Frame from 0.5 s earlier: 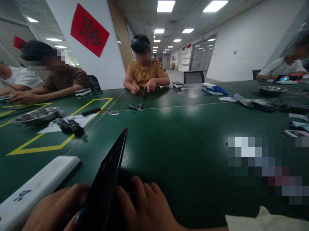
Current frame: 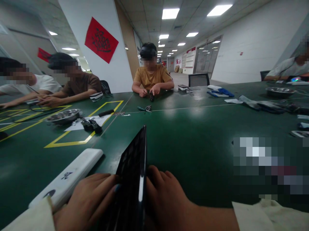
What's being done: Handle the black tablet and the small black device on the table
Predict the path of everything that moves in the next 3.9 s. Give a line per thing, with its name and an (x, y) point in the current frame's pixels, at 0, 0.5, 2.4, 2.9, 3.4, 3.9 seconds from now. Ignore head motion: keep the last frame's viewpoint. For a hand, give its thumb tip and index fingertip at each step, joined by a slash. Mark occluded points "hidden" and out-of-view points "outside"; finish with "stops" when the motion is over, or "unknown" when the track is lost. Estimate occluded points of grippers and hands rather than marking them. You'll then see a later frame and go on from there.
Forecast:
black tablet: (132, 183) outside (115, 206) (116, 201) (116, 201) (128, 185)
small black device: hidden hidden (146, 165) (141, 160) (136, 162) (134, 158)
left hand: (111, 190)/(118, 189) (116, 194)/(115, 199) (111, 183)/(107, 193) (95, 170)/(100, 169) (95, 171)/(103, 167) (97, 170)/(103, 168)
right hand: (137, 215)/(135, 177) (141, 210)/(135, 184) (138, 171)/(133, 161) (135, 169)/(127, 156) (132, 186)/(121, 160) outside/(88, 216)

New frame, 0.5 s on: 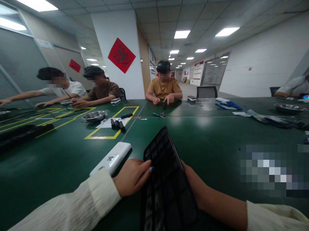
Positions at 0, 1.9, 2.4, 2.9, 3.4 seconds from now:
black tablet: (168, 182) (155, 174) (155, 171) (155, 171) (158, 166)
small black device: hidden (172, 153) (166, 151) (163, 150) (162, 148)
left hand: (151, 170)/(148, 175) (141, 167)/(138, 174) (129, 156)/(131, 157) stops
right hand: (169, 183)/(164, 165) (167, 156)/(165, 147) (163, 156)/(158, 145) (161, 167)/(157, 145) (141, 202)/(133, 182)

